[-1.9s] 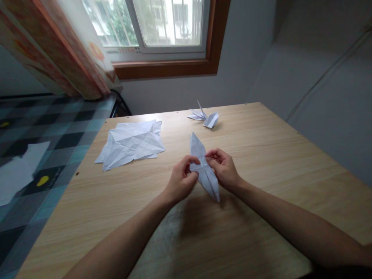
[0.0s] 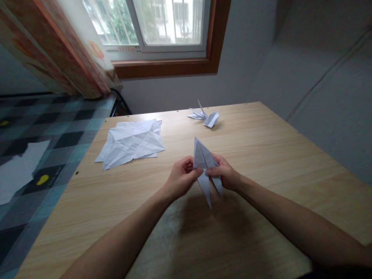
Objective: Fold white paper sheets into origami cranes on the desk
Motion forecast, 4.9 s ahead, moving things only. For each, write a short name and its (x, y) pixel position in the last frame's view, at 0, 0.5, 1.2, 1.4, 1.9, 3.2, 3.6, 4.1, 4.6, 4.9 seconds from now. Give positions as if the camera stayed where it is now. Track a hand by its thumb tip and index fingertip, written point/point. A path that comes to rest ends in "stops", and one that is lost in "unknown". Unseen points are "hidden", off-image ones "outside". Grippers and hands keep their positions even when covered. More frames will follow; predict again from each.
white origami paper: (206, 166) (206, 165) (203, 161) (200, 160) (200, 156) (198, 161) (197, 153) (208, 170) (196, 169) (200, 173)
left hand: (204, 171)/(200, 167) (205, 170)/(199, 169) (199, 165)/(192, 165) (193, 160)/(187, 150) (190, 159)/(188, 157) (195, 161)/(194, 162) (194, 165)/(189, 146) (212, 194)/(211, 157) unknown
right hand: (206, 174)/(201, 163) (207, 173)/(201, 163) (206, 161)/(215, 160) (207, 158)/(211, 151) (209, 155)/(213, 155) (206, 164)/(202, 155) (202, 163)/(206, 168) (213, 175)/(219, 174) (214, 191)/(225, 182) (214, 178)/(224, 177)

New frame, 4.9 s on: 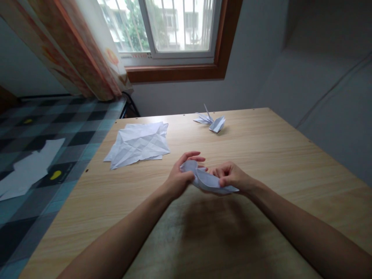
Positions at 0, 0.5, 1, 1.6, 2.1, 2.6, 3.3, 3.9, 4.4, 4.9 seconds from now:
white origami paper: (205, 178) (205, 163) (207, 162) (211, 166) (208, 159) (202, 159) (200, 158) (205, 158) (222, 144) (216, 166)
left hand: (197, 178)/(199, 155) (197, 162)/(184, 145) (190, 162)/(187, 148) (202, 173)/(201, 162) (194, 165)/(189, 154) (189, 159)/(184, 154) (183, 154)/(180, 156) (179, 157)/(173, 152) (176, 153)/(184, 148) (192, 169)/(196, 150)
right hand: (219, 185)/(229, 184) (218, 168)/(226, 174) (225, 158)/(226, 166) (222, 161)/(219, 164) (242, 151)/(216, 152) (213, 164)/(214, 161) (228, 154)/(235, 134) (221, 176)/(218, 164) (241, 141)/(240, 141) (231, 154)/(232, 142)

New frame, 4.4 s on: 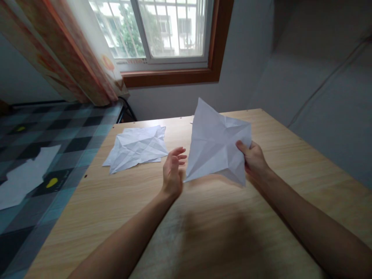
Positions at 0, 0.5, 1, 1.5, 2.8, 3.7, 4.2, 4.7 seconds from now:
white origami paper: (217, 145) (213, 165) (189, 144) hidden (145, 142) stops
white paper crane: (213, 126) (213, 126) (213, 126) (213, 126) hidden (204, 161) (198, 163) (204, 161)
left hand: (174, 155)/(182, 150) (191, 170)/(194, 151) (172, 149)/(165, 131) unknown
right hand: (236, 141)/(235, 141) (227, 154)/(228, 142) (231, 151)/(229, 150) (231, 151)/(228, 150) unknown

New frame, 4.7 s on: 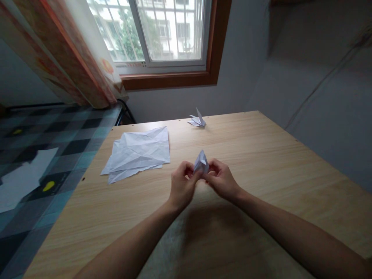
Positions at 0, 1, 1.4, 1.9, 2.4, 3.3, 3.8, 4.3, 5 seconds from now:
white paper crane: (202, 164) (208, 168) (205, 170) (204, 169) (207, 175) (205, 170) (206, 172) (202, 171) (197, 170)
left hand: (201, 171)/(195, 173) (205, 178)/(203, 181) (202, 177)/(196, 156) (199, 175)/(200, 173) (201, 175)/(197, 159) (203, 178)/(196, 160) (205, 174)/(202, 167) (201, 170)/(201, 170) (196, 165)/(193, 166)
right hand: (199, 175)/(205, 171) (207, 164)/(210, 159) (207, 166)/(214, 155) (207, 168)/(212, 160) (208, 172)/(205, 172) (207, 171)/(208, 175) (207, 170)/(208, 172) (209, 170)/(211, 163) (202, 178)/(202, 172)

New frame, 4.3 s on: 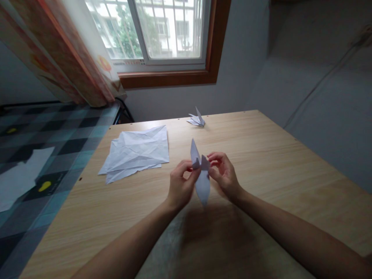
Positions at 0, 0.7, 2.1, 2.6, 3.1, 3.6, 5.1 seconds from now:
left hand: (200, 170)/(200, 170) (195, 164)/(192, 166) (204, 174)/(198, 171) (201, 173)/(192, 172) (195, 167)/(189, 167) (204, 175)/(196, 178) (197, 166)/(189, 167)
right hand: (208, 170)/(210, 163) (201, 177)/(202, 172) (202, 170)/(202, 171) (203, 168)/(202, 169) (205, 165)/(205, 164) (199, 173)/(206, 169) (208, 162)/(209, 164)

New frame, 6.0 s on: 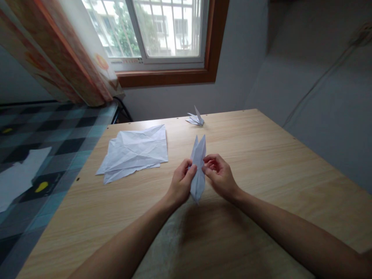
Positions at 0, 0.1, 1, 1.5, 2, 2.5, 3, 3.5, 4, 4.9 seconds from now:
white paper crane: (198, 168) (197, 168) (197, 165) (198, 165) (203, 161) (199, 161) (203, 158) (203, 162) (196, 163) (198, 171)
left hand: (199, 166)/(197, 171) (197, 165)/(195, 171) (201, 172)/(195, 166) (202, 176)/(198, 162) (200, 179)/(197, 153) (201, 170)/(188, 150) (193, 169)/(188, 155) (195, 166)/(191, 157) (197, 167)/(192, 165) (192, 165)/(192, 165)
right hand: (202, 168)/(205, 162) (198, 172)/(202, 161) (204, 166)/(202, 164) (203, 170)/(208, 167) (207, 159)/(210, 156) (207, 172)/(201, 161) (214, 158)/(213, 157) (214, 158)/(215, 157) (208, 166)/(211, 157) (205, 165)/(208, 169)

